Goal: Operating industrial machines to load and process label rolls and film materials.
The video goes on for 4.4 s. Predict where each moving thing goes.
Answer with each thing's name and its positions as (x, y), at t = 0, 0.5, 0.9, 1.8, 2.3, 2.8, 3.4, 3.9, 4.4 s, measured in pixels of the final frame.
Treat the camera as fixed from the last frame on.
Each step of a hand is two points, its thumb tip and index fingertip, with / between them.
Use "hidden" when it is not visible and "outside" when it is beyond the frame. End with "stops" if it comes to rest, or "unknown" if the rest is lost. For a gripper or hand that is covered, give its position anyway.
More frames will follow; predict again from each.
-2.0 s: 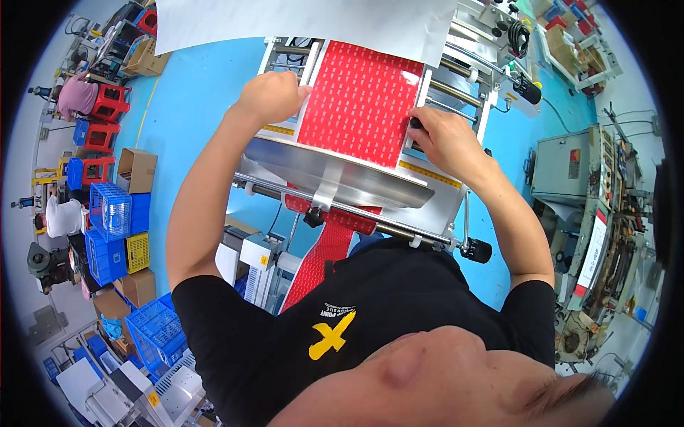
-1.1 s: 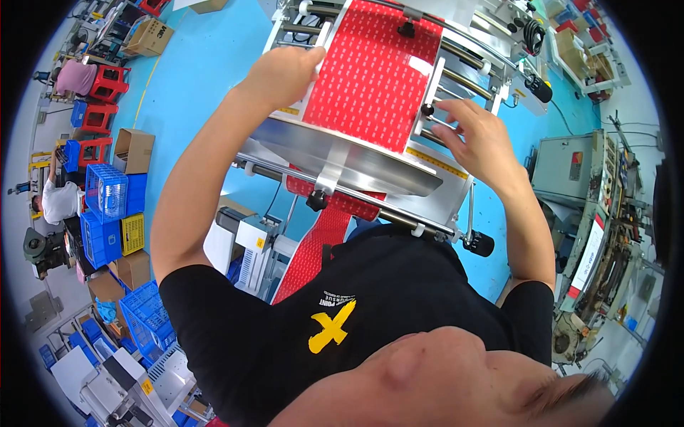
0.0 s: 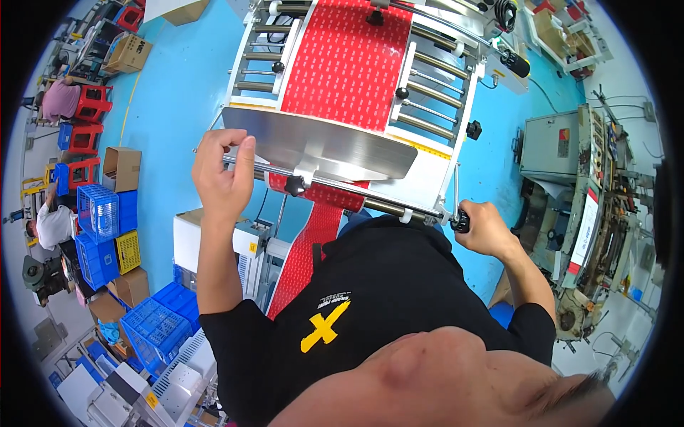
hinged steel plate with black handle: (318, 145) (325, 151) (345, 152) (345, 152) (345, 152) hidden hidden hidden hidden
left hand: (249, 139)/(242, 136) (299, 132)/(291, 121) (288, 76)/(271, 70) (282, 77)/(253, 74) (547, 69)/(547, 63) (528, 45)/(525, 41) (532, 50)/(527, 47) outside outside
right hand: (462, 231)/(464, 219) (453, 243)/(456, 219) (485, 233)/(467, 209) (536, 121)/(526, 113) (551, 95)/(542, 90) (530, 54)/(523, 48) (517, 47)/(513, 41) (529, 47)/(530, 44) (526, 29)/(525, 26)

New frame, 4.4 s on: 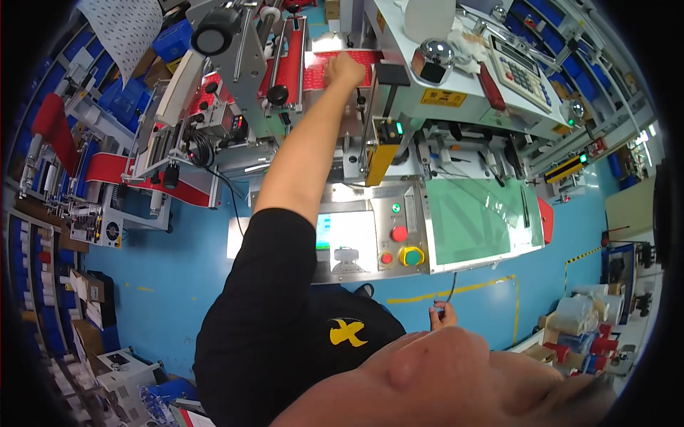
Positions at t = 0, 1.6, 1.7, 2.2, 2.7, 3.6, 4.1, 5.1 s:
left hand: (357, 63)/(349, 59) (348, 41)/(340, 45) (353, 45)/(347, 48) (355, 47)/(357, 39) (347, 46)/(342, 45) (358, 99)/(356, 96) (362, 88)/(360, 85) (364, 85)/(359, 81)
right hand: (431, 309)/(435, 307) (415, 326)/(420, 324) (415, 328)/(420, 327) (413, 327)/(418, 326) (412, 330)/(417, 329) (419, 300)/(423, 297) (419, 301)/(422, 299) (412, 308)/(416, 305)

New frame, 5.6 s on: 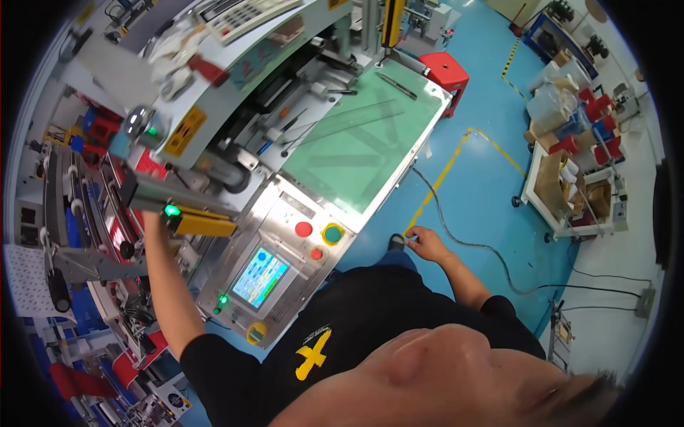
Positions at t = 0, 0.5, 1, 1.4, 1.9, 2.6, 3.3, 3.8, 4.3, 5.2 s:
left hand: (153, 174)/(152, 171) (310, 171)/(304, 167) (427, 82)/(427, 79) (433, 62)/(431, 59) (412, 25)/(405, 18) (300, 14)/(282, 20) (298, 15)/(273, 21) (299, 13)/(274, 19) (298, 15)/(275, 20) (279, 41)/(272, 45)
right hand: (406, 242)/(409, 237) (468, 134)/(466, 134) (477, 65)/(474, 64) (450, 15)/(447, 14) outside (299, 7)/(287, 7) (274, 19)/(269, 22) (270, 20)/(266, 24) (275, 17)/(271, 20) (274, 11)/(268, 16)

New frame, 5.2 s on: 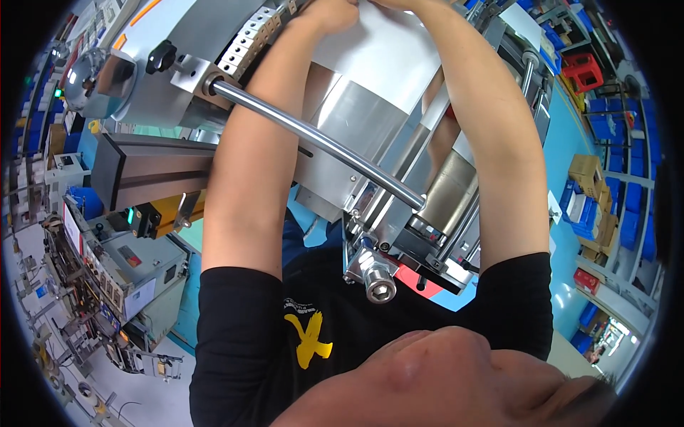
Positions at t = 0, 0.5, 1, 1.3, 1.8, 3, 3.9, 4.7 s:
left hand: (339, 20)/(336, 15) outside (337, 23)/(332, 14) (373, 17)/(360, 7) (373, 18)/(360, 0) (387, 22)/outside (392, 23)/outside (375, 19)/(365, 9)
right hand: outside (354, 39)/(362, 26) (371, 2)/(377, 1) outside outside outside outside (387, 39)/(390, 33)

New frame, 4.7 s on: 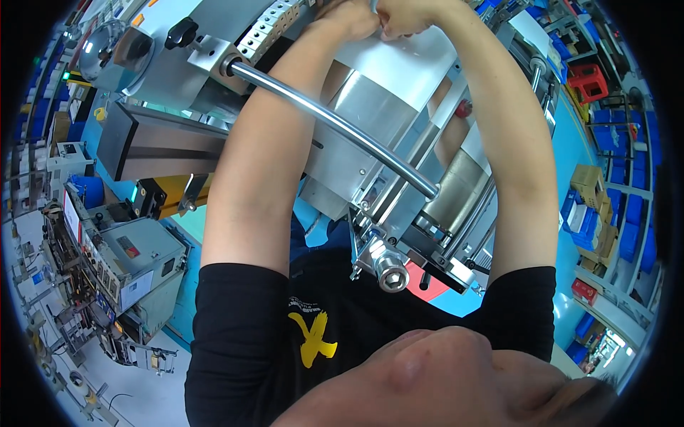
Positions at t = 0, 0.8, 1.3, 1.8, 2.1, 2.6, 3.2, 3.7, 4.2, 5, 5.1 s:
chrome lever handle: hidden hidden hidden hidden hidden hidden hidden hidden (365, 280) (375, 229) (373, 237)
left hand: (379, 14)/(369, 5) (300, 59)/(291, 46) (315, 59)/(309, 44) (321, 58)/(305, 50) (317, 62)/(304, 51) (316, 61)/(306, 52) (316, 61)/(305, 50) (354, 52)/(345, 41) (350, 49)/(335, 35) (356, 46)/(342, 29) (360, 46)/(345, 30)
right hand: (391, 35)/(393, 29) (376, 57)/(351, 38) (373, 62)/(340, 37) (370, 61)/(339, 35) (368, 63)/(337, 38) (368, 64)/(338, 37) (364, 78)/(335, 35) (377, 66)/(357, 39) (461, 318)/(454, 265) (411, 252)/(404, 254) (423, 271)/(409, 278)

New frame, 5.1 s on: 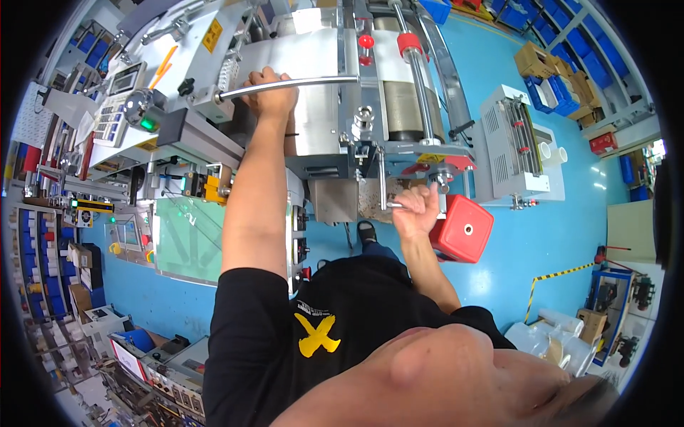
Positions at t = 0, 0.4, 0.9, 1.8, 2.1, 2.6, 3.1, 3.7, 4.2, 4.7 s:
chrome lever handle: (383, 190) (381, 167) (379, 189) stops
left hand: (284, 77)/(269, 74) (283, 78)/(270, 76) (282, 79)/(268, 77) (286, 81)/(272, 76) (287, 81)/(274, 76) (287, 81)/(274, 77) (312, 92)/(303, 83) (260, 105)/(249, 103) (261, 102)/(253, 98) (264, 99)/(256, 96)
right hand: (437, 185)/(431, 196) (345, 196)/(365, 203) (505, 100)/(501, 94) (438, 102)/(433, 94) (438, 81)/(431, 79) (441, 87)/(434, 84) (440, 88)/(432, 85) (438, 88)/(425, 83) (441, 91)/(428, 87) (443, 92)/(430, 89)

